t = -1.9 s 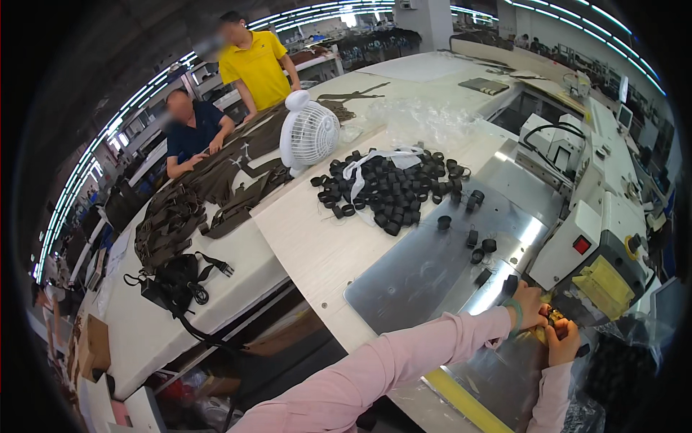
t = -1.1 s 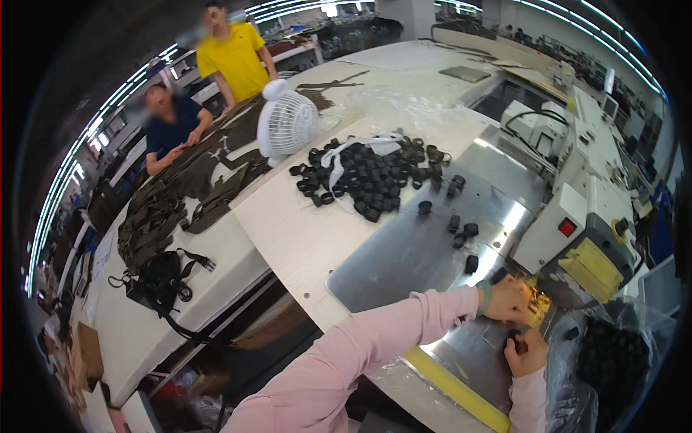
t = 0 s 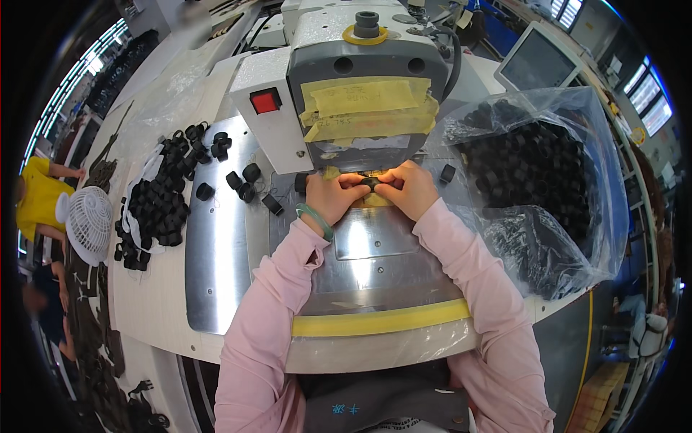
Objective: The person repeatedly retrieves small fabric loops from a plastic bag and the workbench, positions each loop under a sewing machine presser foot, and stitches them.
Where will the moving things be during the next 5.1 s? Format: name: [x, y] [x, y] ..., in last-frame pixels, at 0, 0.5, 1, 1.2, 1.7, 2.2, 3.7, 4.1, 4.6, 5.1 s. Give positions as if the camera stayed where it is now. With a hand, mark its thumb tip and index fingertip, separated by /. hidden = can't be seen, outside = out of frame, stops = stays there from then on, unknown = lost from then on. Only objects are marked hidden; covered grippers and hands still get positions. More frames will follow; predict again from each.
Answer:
black fabric loop: [302, 184] [302, 184] [302, 184] [302, 184] [302, 184] [288, 195] [272, 185] stops
black fabric loop: [370, 183] [372, 181] [372, 182] [373, 180] [366, 203] [295, 198] stops
black fabric loop: [448, 173] [448, 173] [448, 173] [448, 173] [448, 173] [448, 171] [384, 196] [388, 198] [370, 182] [372, 182]
left hand: [364, 191]/[355, 181] [367, 187]/[357, 181] [366, 187]/[355, 184] [366, 187]/[356, 181] [357, 210]/[351, 198] [304, 207]/[311, 190] [380, 207]/[377, 196] [361, 203]/[373, 207] [368, 192]/[360, 182] [366, 186]/[357, 179]
right hand: [381, 189]/[388, 182] [381, 189]/[388, 181] [378, 190]/[386, 182] [380, 188]/[387, 182] [375, 211]/[381, 202] [454, 166]/[441, 161] [402, 193]/[404, 185] [406, 200]/[401, 190] [383, 189]/[378, 183] [379, 189]/[386, 181]

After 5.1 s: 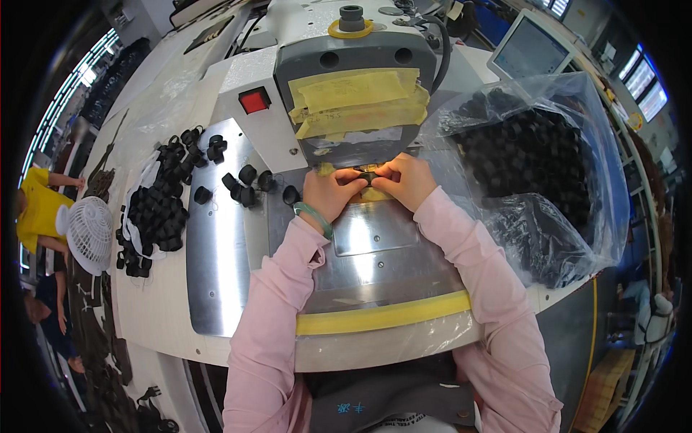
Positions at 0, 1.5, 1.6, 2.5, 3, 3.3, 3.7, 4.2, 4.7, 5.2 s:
black fabric loop: hidden hidden hidden [375, 222] [364, 180] [368, 177] [368, 177] [367, 177] [362, 177] [368, 176]
left hand: [363, 182]/[353, 175] [356, 182]/[349, 180] [362, 182]/[353, 177] [362, 195]/[368, 189] [362, 184]/[353, 177] stops
right hand: [376, 184]/[383, 175] [371, 184]/[379, 176] [374, 184]/[382, 176] [371, 222]/[379, 215] [376, 186]/[381, 179] stops

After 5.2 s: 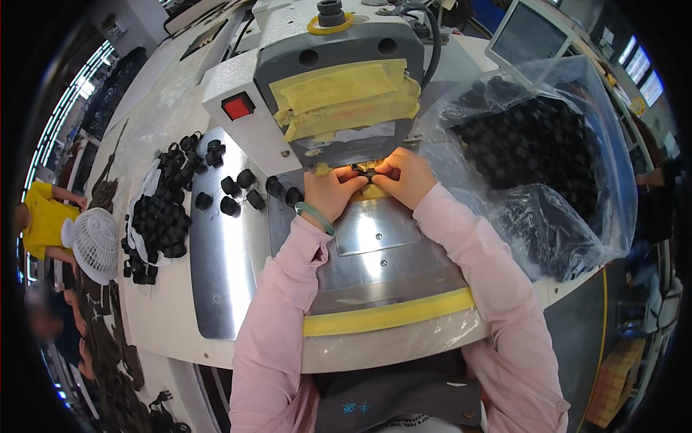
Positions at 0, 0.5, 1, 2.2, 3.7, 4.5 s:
black fabric loop: [368, 173] [355, 208] [289, 192] [289, 192] [289, 192] hidden
black fabric loop: hidden hidden hidden [373, 187] [368, 174] [344, 167]
left hand: [357, 181]/[350, 177] [344, 212]/[341, 200] [298, 194]/[300, 180] [356, 203]/[362, 191] [362, 181]/[352, 174] [339, 174]/[334, 172]
right hand: [376, 181]/[383, 174] [364, 215]/[371, 204] [472, 140]/[480, 140] [387, 196]/[384, 182] [375, 181]/[382, 170] [352, 178]/[358, 171]

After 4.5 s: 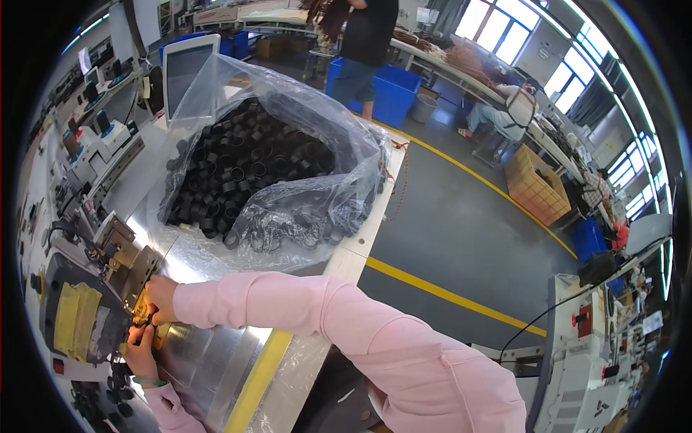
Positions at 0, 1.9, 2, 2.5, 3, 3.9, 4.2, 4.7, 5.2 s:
black fabric loop: hidden [168, 316] [176, 299] [177, 297] [176, 300] [177, 298] [177, 297] [183, 279] [189, 305]
left hand: [147, 330]/[145, 330] [157, 330]/[153, 328] [159, 320]/[155, 320] [159, 324]/[152, 323] [160, 325]/[154, 323] [159, 325]/[155, 324] [159, 322]/[156, 322] [161, 316]/[159, 317] [167, 355]/[160, 347]
right hand: [158, 322]/[157, 313] [163, 322]/[160, 315] [165, 313]/[164, 303] [164, 315]/[162, 305] [163, 315]/[161, 305] [164, 316]/[162, 305] [165, 315]/[164, 303] [167, 310]/[165, 297] [182, 331]/[173, 322]

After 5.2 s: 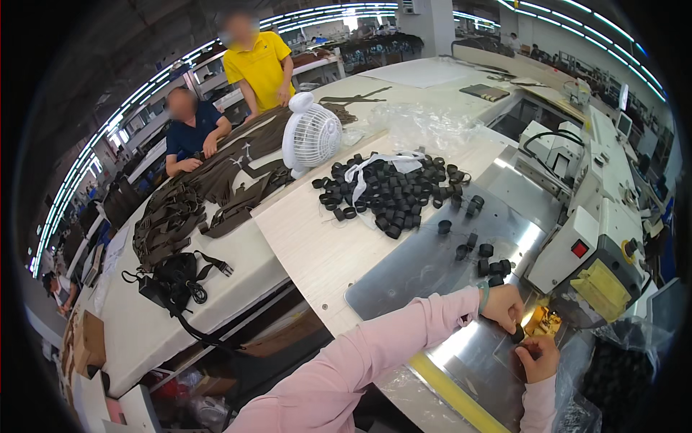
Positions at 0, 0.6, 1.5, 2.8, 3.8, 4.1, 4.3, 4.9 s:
black fabric loop: [518, 333] [502, 280] stops
black fabric loop: hidden hidden [544, 343] [542, 323] stops
left hand: [511, 328]/[516, 319] [525, 343]/[527, 337] [526, 347]/[546, 336] [530, 329]/[532, 314] [531, 321]/[530, 313] stops
right hand: [527, 349]/[538, 344] [600, 354]/[606, 345] [538, 341]/[537, 338] [538, 336]/[539, 330] [542, 331]/[547, 331] stops

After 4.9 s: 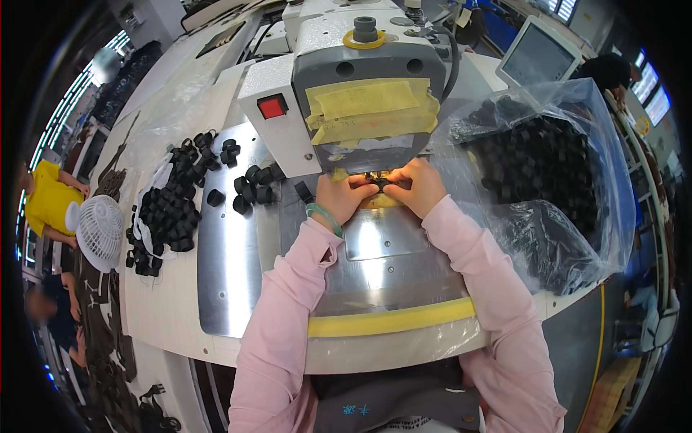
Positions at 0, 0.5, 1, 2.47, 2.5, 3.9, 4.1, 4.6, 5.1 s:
black fabric loop: [381, 184] [317, 197] [317, 197] [317, 197] [317, 197] [317, 197] [317, 197] hidden hidden
black fabric loop: hidden [406, 211] [388, 218] [382, 186] [382, 186] [394, 182] [394, 182] [373, 205] hidden
left hand: [375, 188]/[368, 184] [386, 211]/[377, 209] [377, 213]/[374, 208] [377, 191]/[370, 186] [378, 191]/[370, 186] [390, 190]/[382, 188] [388, 191]/[379, 187] [353, 222]/[352, 207] [199, 200]/[190, 177]
right hand: [390, 190]/[397, 183] [394, 212]/[399, 202] [396, 227]/[401, 219] [391, 191]/[397, 183] [391, 191]/[398, 184] [401, 191]/[406, 183] [401, 190]/[405, 179] [386, 206]/[391, 200] [389, 201]/[397, 191]

